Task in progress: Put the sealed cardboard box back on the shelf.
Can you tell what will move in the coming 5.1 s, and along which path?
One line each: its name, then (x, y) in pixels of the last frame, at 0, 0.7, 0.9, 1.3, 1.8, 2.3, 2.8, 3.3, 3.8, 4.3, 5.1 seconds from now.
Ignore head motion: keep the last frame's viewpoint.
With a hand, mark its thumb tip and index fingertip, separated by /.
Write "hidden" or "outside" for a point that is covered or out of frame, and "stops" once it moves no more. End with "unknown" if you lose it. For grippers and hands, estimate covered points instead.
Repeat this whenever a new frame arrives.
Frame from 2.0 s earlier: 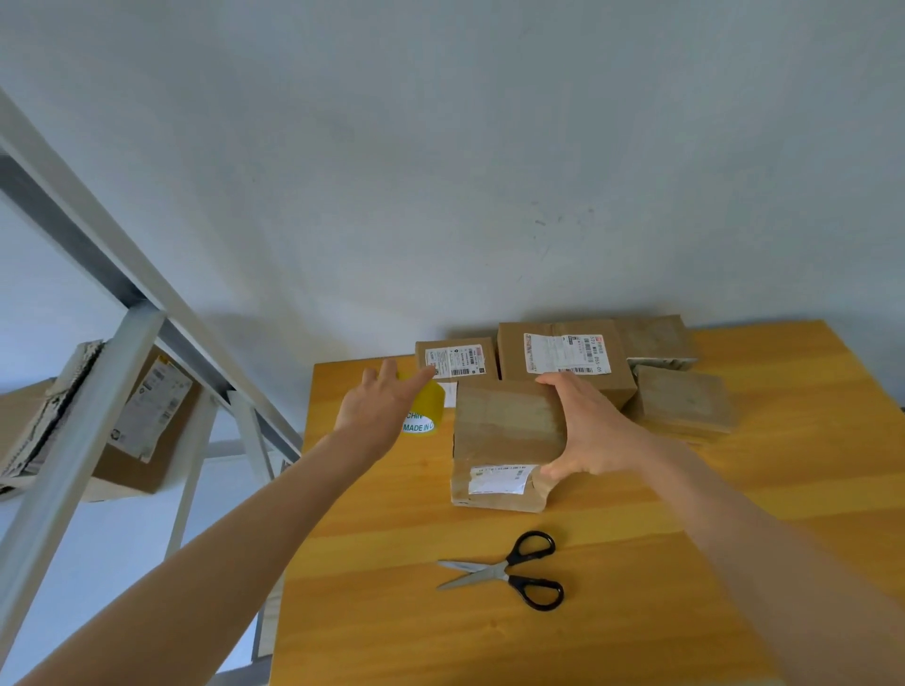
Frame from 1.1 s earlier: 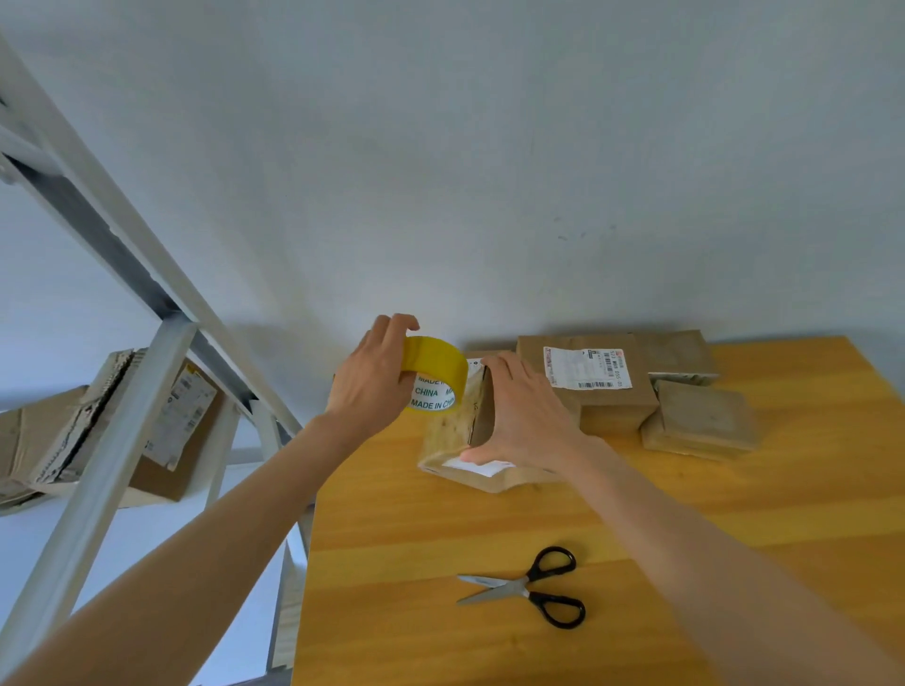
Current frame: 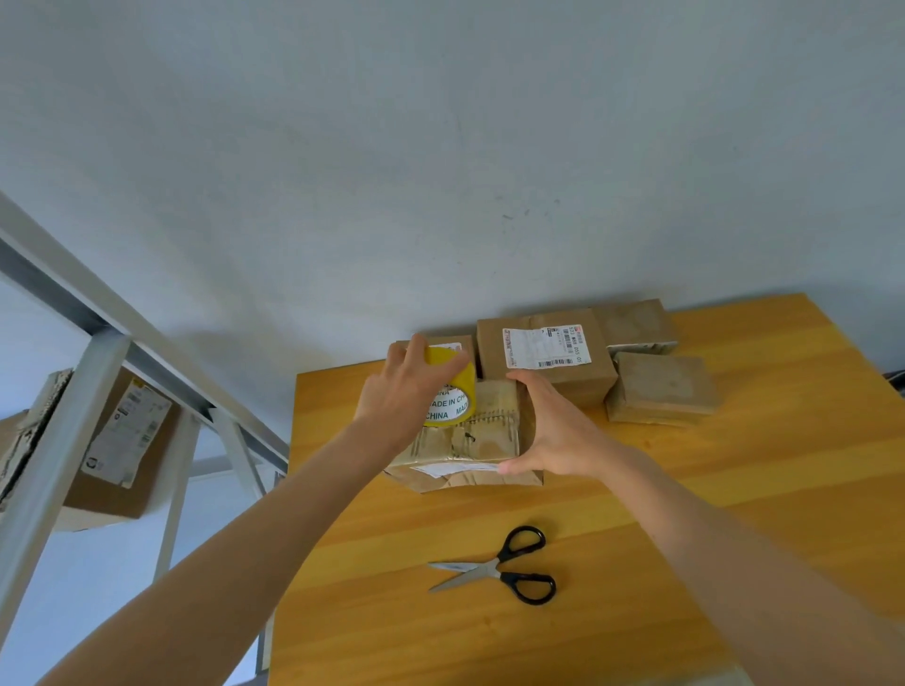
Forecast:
larger cardboard box with blue-marked shipping label: (467, 436) (490, 454) (480, 452) stops
yellow tape roll: (448, 392) (484, 410) (487, 409) (486, 404) (485, 408) (474, 418) (477, 414) (473, 414) (455, 418) (429, 432) (330, 474)
black-handled scissors: (496, 567) (496, 567) (496, 567) (496, 567) (510, 557) (554, 527) (553, 477) (554, 474) (555, 471) (530, 507) (473, 598)
left hand: (412, 395)/(461, 340) (455, 409)/(502, 369) (460, 411)/(503, 372) (500, 420)/(510, 376) (520, 414)/(511, 382) (505, 407)/(502, 402) (517, 421)/(501, 403) (513, 417)/(510, 399) (486, 422)/(503, 398) (479, 409)/(474, 406) (375, 443)/(376, 405)
right hand: (492, 468)/(507, 369) (527, 498)/(537, 414) (542, 537)/(534, 514) (537, 556)/(513, 539) (511, 582)/(533, 550) (535, 528)/(543, 568) (540, 464)/(530, 508) (534, 471)/(552, 511) (534, 463)/(541, 509) (508, 524)/(552, 536) (469, 621)/(503, 580)

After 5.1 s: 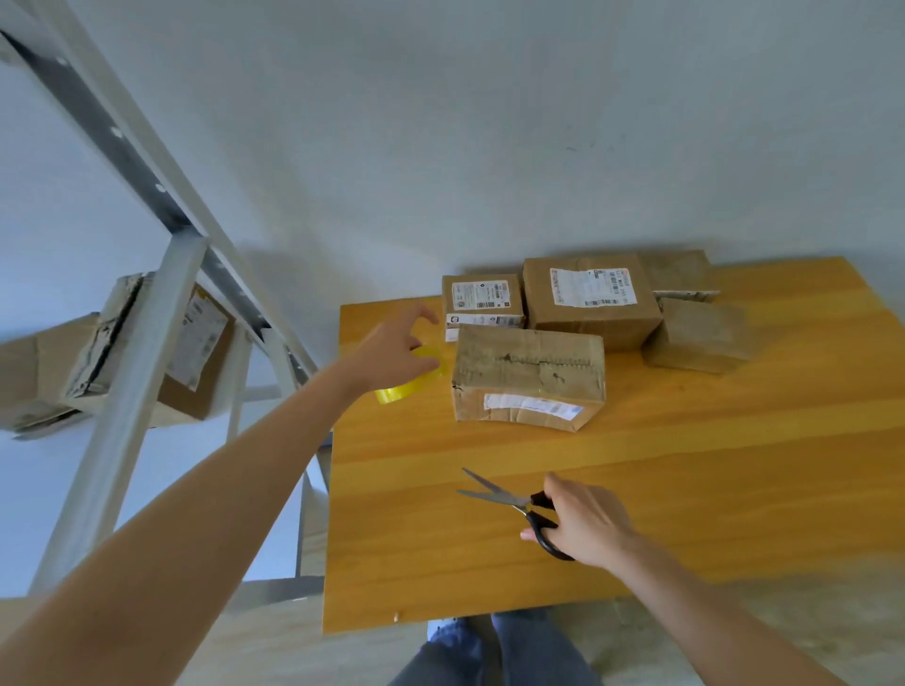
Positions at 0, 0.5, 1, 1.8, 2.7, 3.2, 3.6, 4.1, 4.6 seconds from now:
larger cardboard box with blue-marked shipping label: (529, 376) (529, 376) (529, 376) (528, 373) (526, 373) (539, 387) (570, 386) (577, 377) (595, 382)
yellow tape roll: (403, 376) (402, 421) (401, 433) (408, 443) stops
left hand: (439, 356)/(440, 321) (411, 413)/(424, 383) (439, 442)/(438, 416) (490, 390)/(501, 349) (487, 393)/(496, 340) (506, 358)/(464, 349) (537, 387)/(509, 338) (565, 404)/(545, 375) (561, 379)/(553, 342)
right hand: (517, 524)/(548, 493) (523, 504)/(531, 466) (529, 492)/(532, 469) (526, 402)/(528, 352) (564, 402)/(602, 342) (598, 363)/(602, 377) (627, 364)/(644, 356) (581, 413)/(560, 377) (591, 388)/(587, 351)

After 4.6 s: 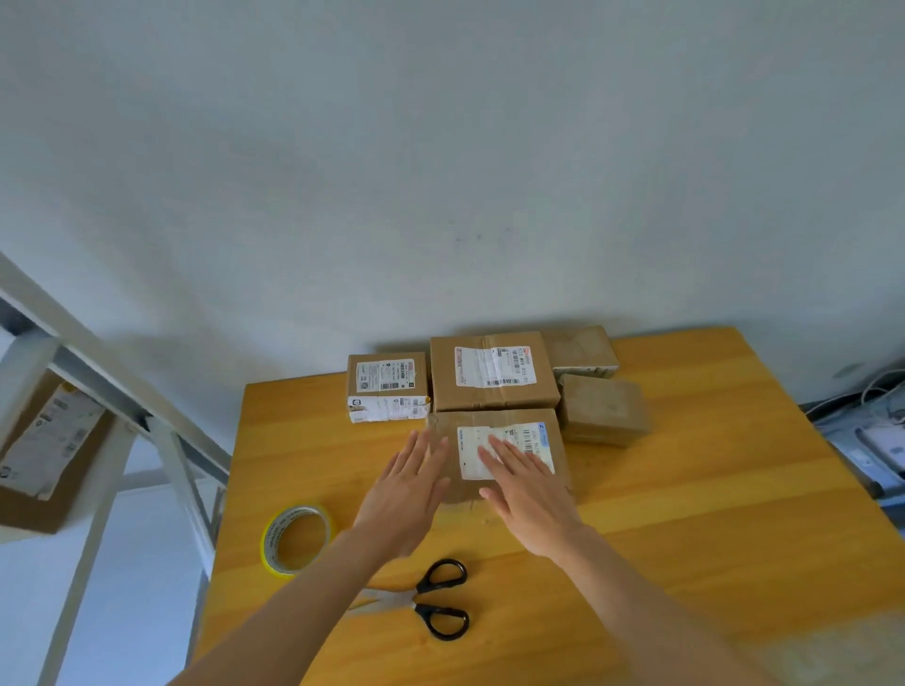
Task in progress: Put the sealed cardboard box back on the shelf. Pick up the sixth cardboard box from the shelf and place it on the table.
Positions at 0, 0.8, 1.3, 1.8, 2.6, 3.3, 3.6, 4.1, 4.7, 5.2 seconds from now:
left hand: (446, 473)/(444, 431) (220, 634)/(266, 523) outside unknown
right hand: (479, 480)/(480, 437) (312, 680)/(384, 575) outside unknown

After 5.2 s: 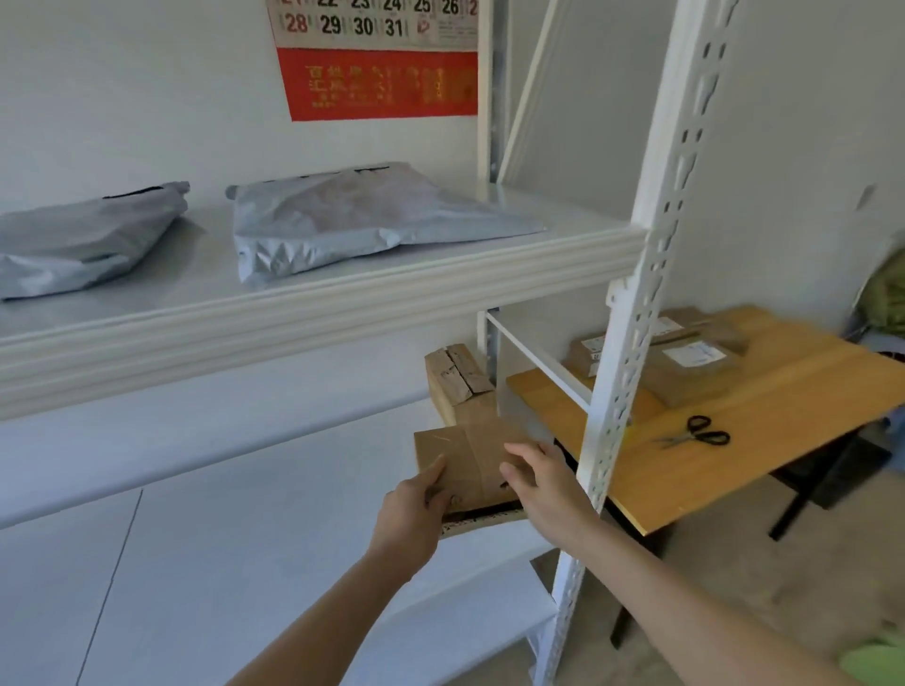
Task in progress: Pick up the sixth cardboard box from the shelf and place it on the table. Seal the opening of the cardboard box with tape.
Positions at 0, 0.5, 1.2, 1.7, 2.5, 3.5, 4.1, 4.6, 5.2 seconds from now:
black-handled scissors: (693, 434) (693, 434) (693, 434) (693, 434) (693, 434) (731, 422) (740, 409) stops
small flat cardboard box: (471, 472) (705, 505) (781, 440) (739, 437) (733, 423) (704, 411) (701, 400) stops
left hand: (440, 485)/(442, 446) (677, 514)/(664, 472) (759, 438)/(746, 417) (716, 424)/(696, 414) (753, 433)/(689, 405) (702, 439)/(692, 392) (710, 416)/(688, 382) (699, 414)/(673, 405) (678, 403)/(659, 391)
right hand: (502, 461)/(502, 441) (758, 490)/(741, 468) (822, 439)/(806, 419) (766, 425)/(760, 413) (742, 402)/(731, 407) (758, 428)/(739, 412) (721, 387)/(710, 381) (708, 389)/(708, 387) (710, 392)/(707, 379)

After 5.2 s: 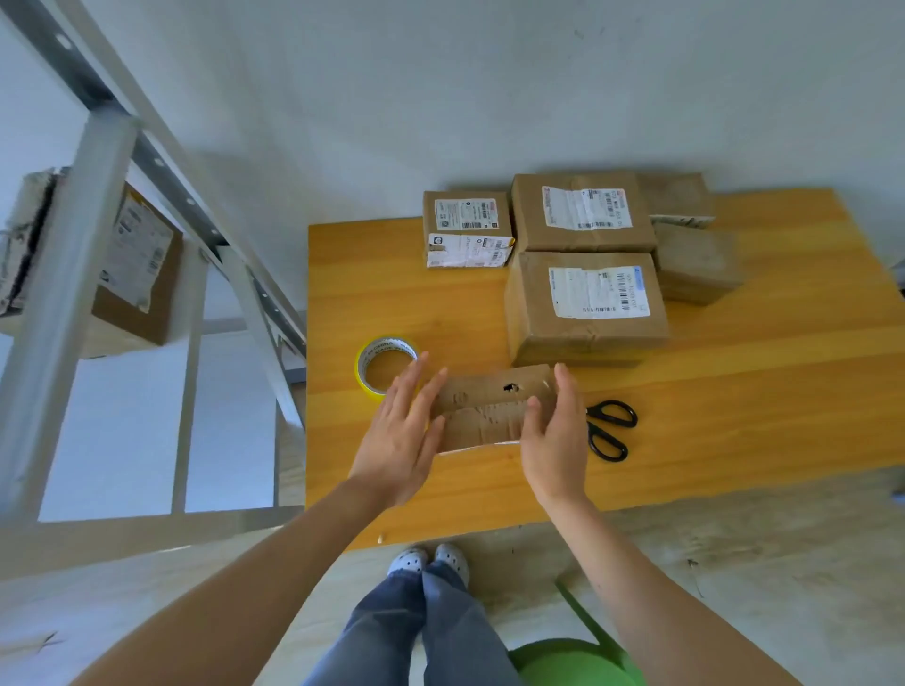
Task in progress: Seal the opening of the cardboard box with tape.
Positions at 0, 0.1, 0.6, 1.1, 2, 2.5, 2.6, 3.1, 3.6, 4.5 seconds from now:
yellow tape roll: (387, 368) (387, 368) (373, 374) (335, 331) (372, 321) (355, 343) (354, 347) (355, 363) (351, 355) (328, 411)
small flat cardboard box: (492, 407) (488, 411) (468, 417) (435, 374) (436, 393) stops
left hand: (441, 412)/(443, 369) (404, 393)/(411, 364) (372, 395)/(379, 384) (340, 358)/(338, 354) (368, 358)/(373, 349) (356, 365)/(354, 352) (354, 360)/(349, 350) (366, 351)/(347, 359) (364, 344)/(324, 357) (380, 390)/(316, 402)
right hand: (535, 394)/(558, 363) (532, 394)/(550, 361) (450, 448)/(486, 374) (435, 400)/(450, 343) (419, 325)/(418, 299) (429, 338)/(423, 329) (430, 340)/(420, 331) (421, 334)/(427, 338) (453, 326)/(455, 337) (529, 360)/(524, 368)

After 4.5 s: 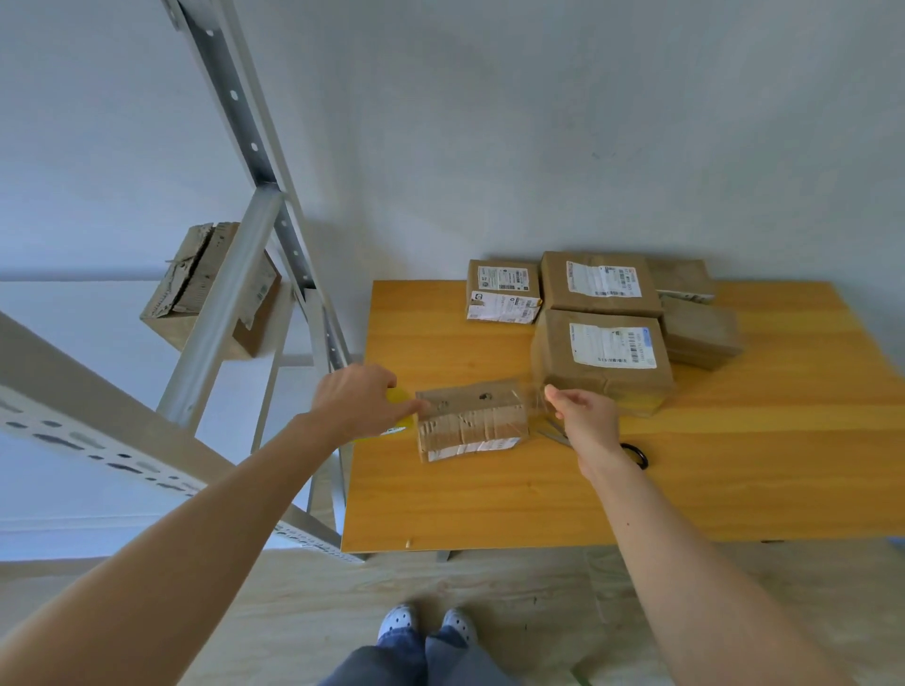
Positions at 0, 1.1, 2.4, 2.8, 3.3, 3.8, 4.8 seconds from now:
yellow tape roll: (385, 412) (393, 417) (386, 433) (385, 435) (387, 436) (390, 432) (398, 436)
black-handled scissors: (617, 451) (617, 451) (617, 451) (617, 451) (617, 451) (617, 451) (597, 454)
left hand: (429, 395)/(380, 398) (419, 397)/(391, 401) (419, 395)/(416, 378) (419, 392)/(416, 378) (421, 393)/(419, 379) (408, 421)/(404, 408) (416, 428)/(424, 419)
right hand: (549, 386)/(545, 394) (536, 387)/(531, 397) (481, 413)/(502, 383) (430, 422)/(457, 392) (417, 435)/(435, 397) (427, 435)/(433, 398) (610, 480)/(621, 444)

